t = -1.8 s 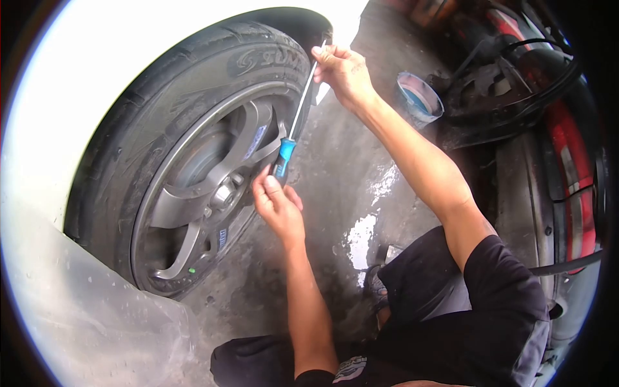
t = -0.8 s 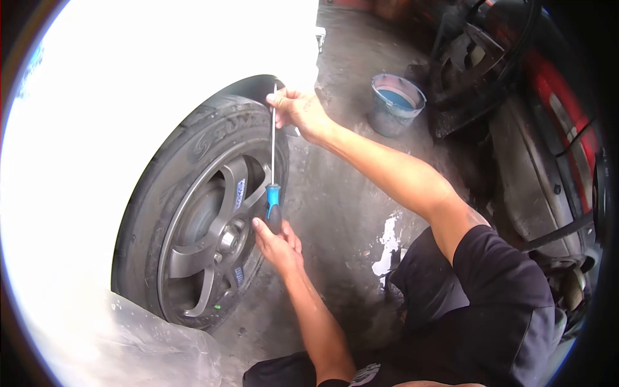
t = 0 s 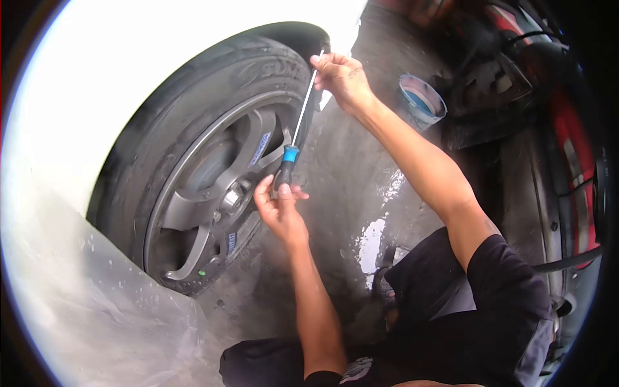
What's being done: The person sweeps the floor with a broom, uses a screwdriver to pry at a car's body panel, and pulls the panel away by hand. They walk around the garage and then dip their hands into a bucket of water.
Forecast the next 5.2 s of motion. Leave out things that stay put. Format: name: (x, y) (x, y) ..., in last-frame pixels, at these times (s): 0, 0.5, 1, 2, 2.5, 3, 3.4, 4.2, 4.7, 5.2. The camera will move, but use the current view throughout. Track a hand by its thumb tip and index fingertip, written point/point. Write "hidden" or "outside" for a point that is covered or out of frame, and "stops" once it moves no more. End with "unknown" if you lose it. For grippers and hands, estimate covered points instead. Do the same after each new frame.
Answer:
blue-handled screwdriver: (297, 131) (295, 132) (299, 131) (303, 129) (306, 129) (301, 130) (309, 130) (312, 140) (298, 214) (311, 206)
left hand: (281, 183)/(267, 174) (270, 183)/(267, 174) (281, 182)/(272, 177) (278, 181)/(273, 177) (282, 181)/(280, 176) (272, 179)/(284, 176) (287, 180)/(275, 173) (299, 174)/(307, 172) (286, 233)/(284, 233) (355, 109)/(338, 95)
right hand: (314, 58)/(315, 63) (312, 56)/(315, 63) (313, 55)/(318, 63) (316, 53)/(319, 64) (314, 57)/(316, 63) (315, 54)/(316, 61) (319, 51)/(320, 57) (320, 51)/(313, 52) (334, 185)/(333, 184) (335, 182)/(331, 173)

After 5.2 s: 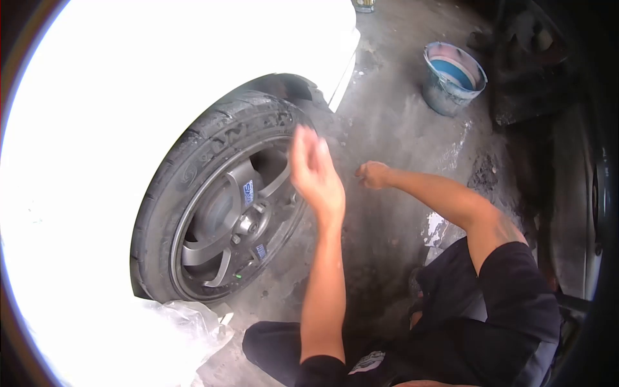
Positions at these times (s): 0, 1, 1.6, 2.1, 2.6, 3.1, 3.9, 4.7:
blue-handled screwdriver: (329, 213) (348, 201) stops
white rear bumper panel: (327, 48) (326, 28) (335, 9) (343, 10) (325, 1) (324, 0) (334, 8) (334, 16)
left hand: (320, 140)/(303, 126) (288, 68)/(280, 72) (275, 74)/(280, 75) (284, 69)/(287, 73) (281, 71)/(287, 75) (284, 72)/(291, 77) (288, 70)/(295, 78) (284, 71)/(295, 71)
right hand: (359, 183)/(356, 172) (347, 71)/(338, 53) (320, 40)/(317, 10) (331, 39)/(328, 8) (309, 26)/(310, 3) (299, 39)/(307, 3) (308, 47)/(314, 6) (324, 58)/(323, 29)

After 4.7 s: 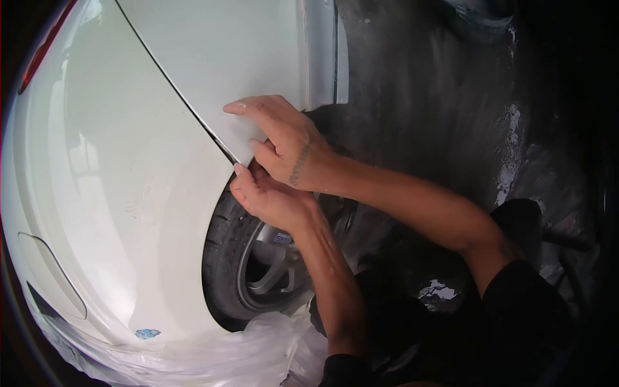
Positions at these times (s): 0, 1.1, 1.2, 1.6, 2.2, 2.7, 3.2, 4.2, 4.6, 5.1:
white rear bumper panel: (242, 58) (227, 58) (225, 58) (229, 55) (235, 55) (225, 58) (230, 56) (214, 69) (204, 89) (233, 72)
left hand: (237, 171)/(252, 147) (237, 168)/(245, 165) (233, 167)/(242, 163) (239, 161)/(245, 155) (242, 168)/(243, 148) (252, 172)/(249, 157) (240, 160)/(244, 150) (235, 155)/(243, 149) (236, 155)/(239, 147) (239, 163)/(242, 156)
right hand: (263, 134)/(233, 109) (229, 144)/(203, 105) (228, 141)/(201, 106) (230, 142)/(207, 111) (234, 141)/(211, 120) (232, 138)/(214, 120) (233, 143)/(214, 111) (218, 104)/(206, 70) (172, 94)/(161, 56) (300, 93)/(298, 67)

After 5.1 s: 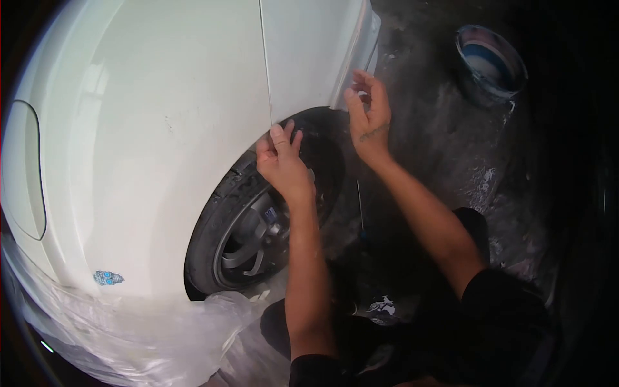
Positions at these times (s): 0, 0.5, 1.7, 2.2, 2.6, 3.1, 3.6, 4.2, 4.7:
blue-handled screwdriver: (362, 219) (362, 219) (362, 214) (380, 226) (366, 238) (364, 243) (339, 239) (315, 197) (310, 195)
white rear bumper panel: (311, 50) (224, 238) stops
left hand: (276, 125)/(277, 121) (323, 169)/(311, 151) (360, 220)/(361, 216) (340, 195)/(345, 190) (312, 201)/(323, 194) (316, 204)/(325, 202) (303, 210)/(315, 199) (315, 231)/(330, 222) (310, 230)/(321, 220)
right hand: (353, 89)/(358, 70) (354, 140)/(359, 140) (364, 226)/(371, 223) (377, 245)/(379, 242) (364, 255)/(370, 244) (367, 257)/(373, 245) (342, 251)/(341, 240) (305, 212)/(303, 201) (300, 205)/(298, 192)

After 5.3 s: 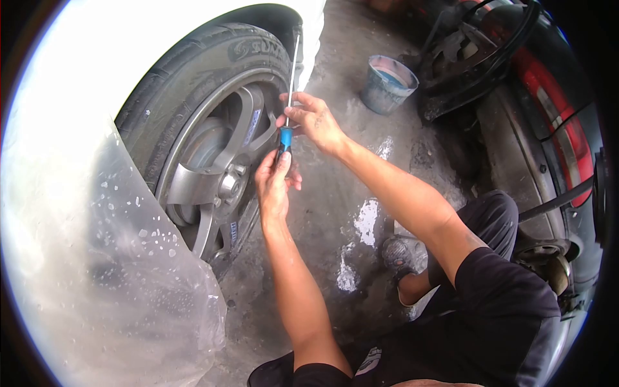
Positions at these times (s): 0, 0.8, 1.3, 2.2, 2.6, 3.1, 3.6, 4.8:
left hand: (287, 152)/(290, 148) (289, 146)/(281, 142) (297, 144)/(296, 140) (285, 142)/(276, 139) (272, 143)/(284, 139) (276, 139)/(280, 134) (279, 137)/(276, 135) (248, 139)/(280, 131)
right hand: (289, 106)/(282, 98) (288, 92)/(283, 92) (288, 85)/(285, 88) (283, 86)/(282, 87) (282, 85)/(282, 85) (283, 78)/(281, 84) (284, 78)/(285, 85) (282, 77)/(281, 89)

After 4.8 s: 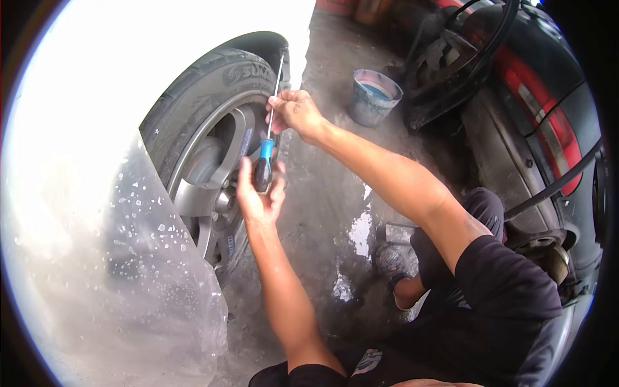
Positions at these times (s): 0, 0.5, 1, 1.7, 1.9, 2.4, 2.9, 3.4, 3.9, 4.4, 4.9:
blue-handled screwdriver: (270, 126) (273, 125) (275, 124) (273, 125) (274, 125) (272, 123) (273, 121) (275, 117) (277, 117) (262, 125) (276, 114)
left hand: (242, 156)/(271, 148) (258, 153)/(283, 151) (263, 157)/(280, 154) (259, 151)/(260, 142) (264, 156)/(286, 155) (273, 153)/(266, 143) (276, 152)/(267, 143) (276, 151)/(281, 145) (259, 148)/(276, 146) (259, 148)/(272, 149) (271, 148)/(262, 148)
right hand: (271, 97)/(270, 109) (273, 90)/(272, 103) (273, 95)/(275, 108) (272, 92)/(271, 104) (274, 91)/(274, 103) (276, 84)/(275, 97) (280, 80)/(278, 92) (284, 78)/(284, 90) (292, 74)/(294, 84) (311, 53)/(320, 40) (291, 67)/(290, 70)

